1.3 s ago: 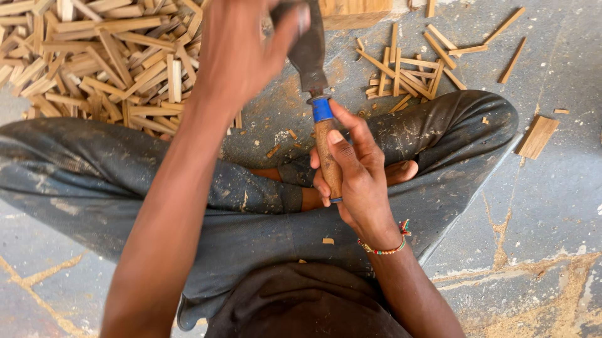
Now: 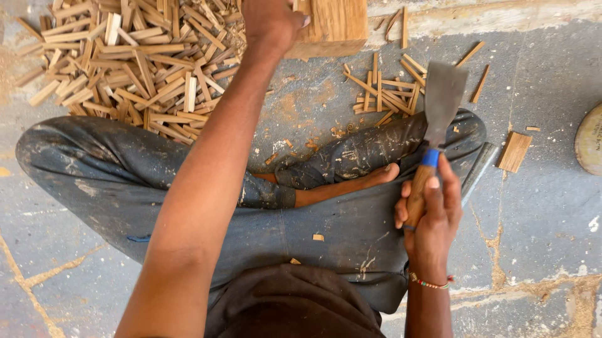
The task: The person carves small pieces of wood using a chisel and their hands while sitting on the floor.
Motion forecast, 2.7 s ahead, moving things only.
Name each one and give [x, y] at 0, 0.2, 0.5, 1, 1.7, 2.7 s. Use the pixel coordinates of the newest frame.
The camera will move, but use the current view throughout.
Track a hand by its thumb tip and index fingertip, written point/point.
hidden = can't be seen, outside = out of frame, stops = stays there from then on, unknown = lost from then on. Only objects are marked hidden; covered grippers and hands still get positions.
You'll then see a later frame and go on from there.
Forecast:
wide-blade chisel with wooden handle and blue band: [434, 146] [429, 135] [425, 136] [403, 135] [319, 111] [308, 79]
left hand: [306, 14]/[294, 9] [294, 12]/[284, 18] [293, 7]/[290, 18] [271, 14]/[272, 10] [297, 114]/[313, 92] [288, 93]/[306, 68]
right hand: [434, 176]/[439, 150] [429, 168]/[434, 144] [426, 168]/[432, 144] [408, 170]/[410, 142] [335, 138]/[330, 117] [323, 111]/[318, 96]

